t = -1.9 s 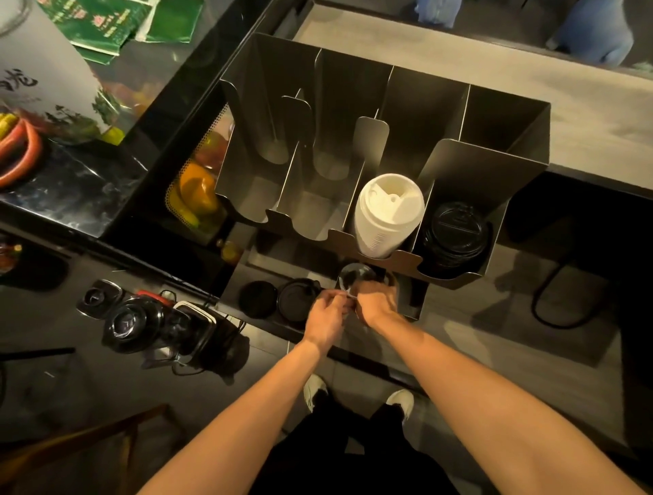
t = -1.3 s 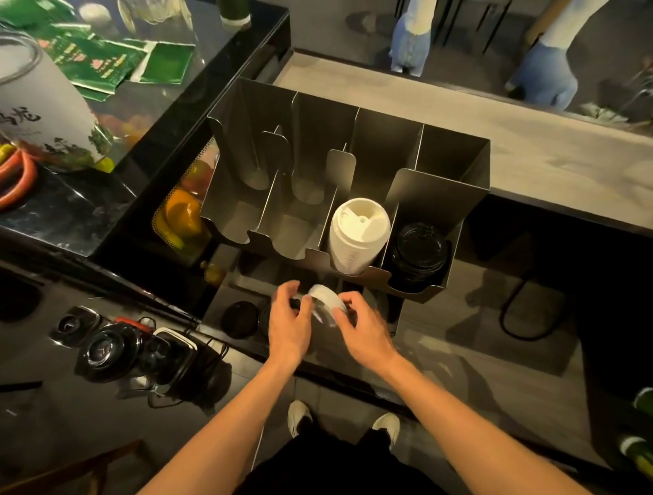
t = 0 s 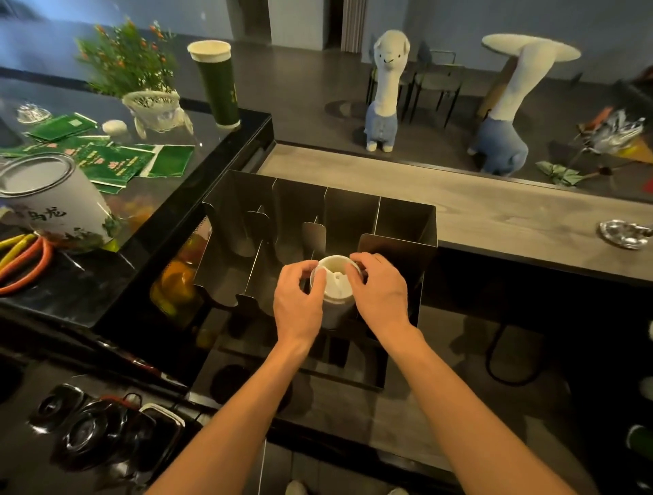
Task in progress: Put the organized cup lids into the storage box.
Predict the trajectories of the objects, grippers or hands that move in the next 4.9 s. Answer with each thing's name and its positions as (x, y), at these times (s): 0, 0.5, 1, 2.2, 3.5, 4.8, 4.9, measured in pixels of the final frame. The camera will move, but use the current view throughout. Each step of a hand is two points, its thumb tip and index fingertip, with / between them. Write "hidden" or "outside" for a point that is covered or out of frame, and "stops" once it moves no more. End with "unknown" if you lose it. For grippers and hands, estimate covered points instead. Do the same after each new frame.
stack of black cup lids: (259, 376) (259, 376) (259, 376) (264, 381) (259, 376) (261, 269) (262, 269)
left hand: (320, 267)/(319, 262) (322, 261)/(321, 256) (265, 303)/(271, 302) (259, 384)/(250, 392) (251, 398)/(252, 375) (272, 286)/(276, 289) (272, 286)/(275, 290)
right hand: (350, 261)/(352, 254) (346, 254)/(352, 250) (276, 303)/(271, 291) (267, 380)/(281, 358) (261, 380)/(279, 342) (263, 261)/(273, 233) (264, 261)/(275, 232)

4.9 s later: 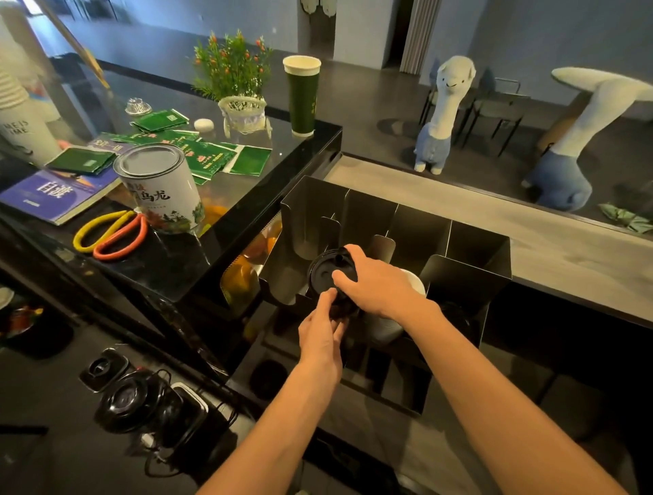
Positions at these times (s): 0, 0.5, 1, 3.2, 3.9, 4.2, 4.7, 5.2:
short stack of black cup lids: (267, 379) (267, 379) (267, 379) (260, 379) (268, 341) (279, 286) (281, 267) (274, 281)
left hand: (338, 291)/(338, 297) (336, 284)/(331, 298) (332, 283)/(331, 301) (256, 381)/(248, 377) (251, 337)/(254, 329) (258, 285)/(255, 274) (277, 277)/(269, 256) (273, 287)/(269, 260)
right hand: (334, 267)/(345, 240) (338, 266)/(345, 254) (339, 267)/(350, 255) (260, 391)/(271, 363) (261, 360)/(269, 317) (270, 303)/(285, 258) (277, 277)/(292, 251) (282, 293)/(290, 275)

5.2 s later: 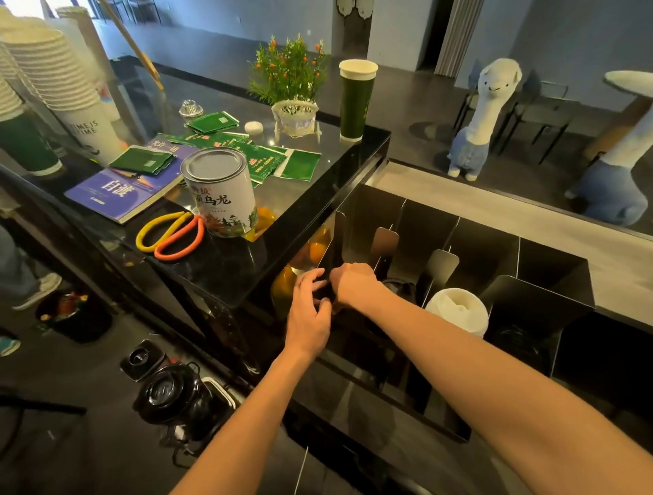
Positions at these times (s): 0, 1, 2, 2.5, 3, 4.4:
short stack of black cup lids: (324, 290) (342, 297) stops
left hand: (325, 296)/(322, 269) (410, 318)/(415, 297) (479, 337)/(475, 308) (483, 336)/(485, 301) (472, 329)/(468, 292) (458, 314)/(449, 283)
right hand: (332, 303)/(339, 284) (437, 315)/(443, 296) (491, 347)/(507, 319) (488, 353)/(504, 319) (487, 348)/(501, 326) (483, 330)/(497, 302)

